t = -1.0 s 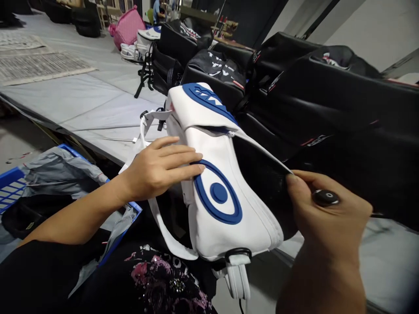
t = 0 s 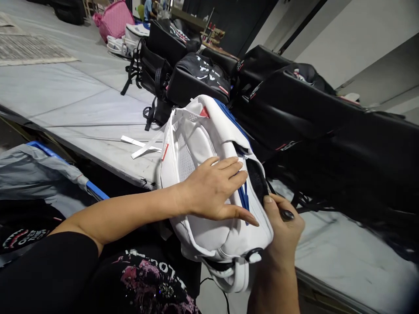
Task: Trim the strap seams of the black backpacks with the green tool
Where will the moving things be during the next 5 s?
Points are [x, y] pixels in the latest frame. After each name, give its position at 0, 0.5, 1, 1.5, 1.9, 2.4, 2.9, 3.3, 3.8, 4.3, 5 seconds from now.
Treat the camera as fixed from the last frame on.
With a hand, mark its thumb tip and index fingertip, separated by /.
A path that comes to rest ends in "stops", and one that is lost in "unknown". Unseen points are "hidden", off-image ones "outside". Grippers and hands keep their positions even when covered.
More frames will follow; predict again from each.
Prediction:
white backpack with blue shark mouth: [213, 179] [166, 169] [116, 214] [123, 208] [135, 193] [109, 138] [133, 119] [134, 112] [143, 121] [129, 128] [73, 108]
green tool with black tip: [286, 214] [210, 214] [161, 257] [191, 268] [194, 269] [178, 193] [161, 179] [161, 186] [162, 196] [162, 206] [107, 197]
left hand: [342, 227]/[325, 177] [234, 165]/[241, 152] [193, 154]/[201, 153] [210, 155]/[212, 142] [235, 159]/[238, 145] [226, 165]/[220, 146] [232, 179]/[235, 162] [227, 179]/[233, 162] [226, 162]/[225, 156] [216, 148]/[212, 141] [183, 132]/[187, 130]
right hand: [344, 195]/[340, 194] [281, 201]/[275, 193] [240, 203]/[234, 199] [254, 214]/[251, 207] [263, 221]/[258, 214] [258, 202]/[254, 197] [244, 198]/[239, 185] [236, 202]/[228, 187] [229, 215]/[217, 199] [248, 196]/[246, 188] [226, 190]/[230, 159]

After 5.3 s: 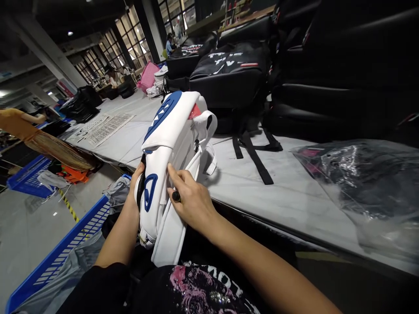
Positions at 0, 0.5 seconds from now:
white backpack with blue shark mouth: [170, 166] [186, 183]
green tool with black tip: [176, 195] [212, 201]
left hand: [225, 159]/[229, 160] [230, 151]/[232, 149]
right hand: [251, 188]/[246, 163] [279, 178]/[281, 147]

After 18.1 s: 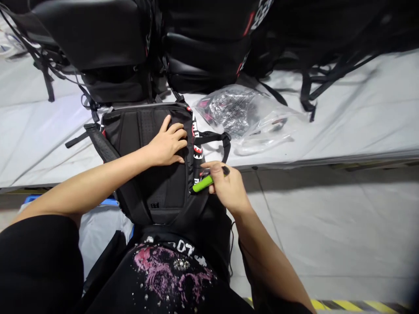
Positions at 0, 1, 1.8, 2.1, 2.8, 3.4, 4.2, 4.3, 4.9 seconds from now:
black backpack with red and white print: [152, 164] [167, 157] [169, 159] [169, 157] [169, 157] [163, 164] [120, 206] [140, 221] [174, 205]
green tool with black tip: [208, 181] [216, 167] [218, 167] [217, 166] [216, 165] [211, 167] [177, 204] [170, 206] [188, 200]
left hand: [262, 160]/[263, 147] [264, 166]/[260, 157] [264, 166]/[260, 155] [263, 165]/[260, 155] [264, 165]/[260, 155] [265, 164]/[262, 153] [252, 174]/[234, 156] [251, 179]/[239, 165] [248, 151]/[250, 124]
right hand: [290, 159]/[282, 163] [272, 157]/[272, 160] [271, 157]/[271, 159] [271, 157]/[271, 159] [270, 157]/[270, 158] [268, 157]/[269, 157] [258, 177]/[246, 161] [255, 178]/[243, 165] [249, 175]/[243, 167]

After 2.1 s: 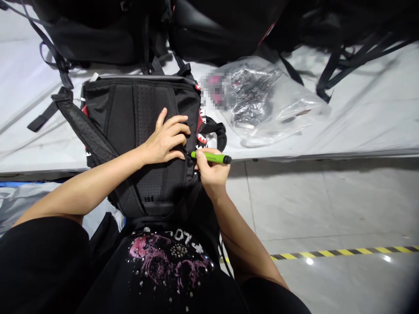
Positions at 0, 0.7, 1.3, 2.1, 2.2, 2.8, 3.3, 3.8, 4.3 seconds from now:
black backpack with red and white print: [142, 146] [142, 146] [134, 155] [54, 247] [105, 249] [158, 206] [173, 204] [173, 206] [177, 202]
green tool with black tip: [210, 157] [210, 156] [202, 158] [160, 228] [150, 226] [176, 201] [189, 194] [192, 188] [195, 184]
left hand: [267, 158]/[262, 144] [267, 157]/[261, 143] [267, 155]/[264, 141] [268, 182]/[242, 155] [261, 182]/[244, 162] [248, 138]/[252, 103] [245, 150]/[258, 107] [248, 148]/[259, 106] [245, 141]/[250, 103]
right hand: [278, 148]/[276, 150] [276, 148]/[275, 148] [273, 148]/[273, 147] [277, 187]/[271, 173] [269, 184]/[257, 170] [252, 171]/[246, 161] [254, 164]/[251, 148] [256, 158]/[253, 150] [262, 156]/[253, 152]

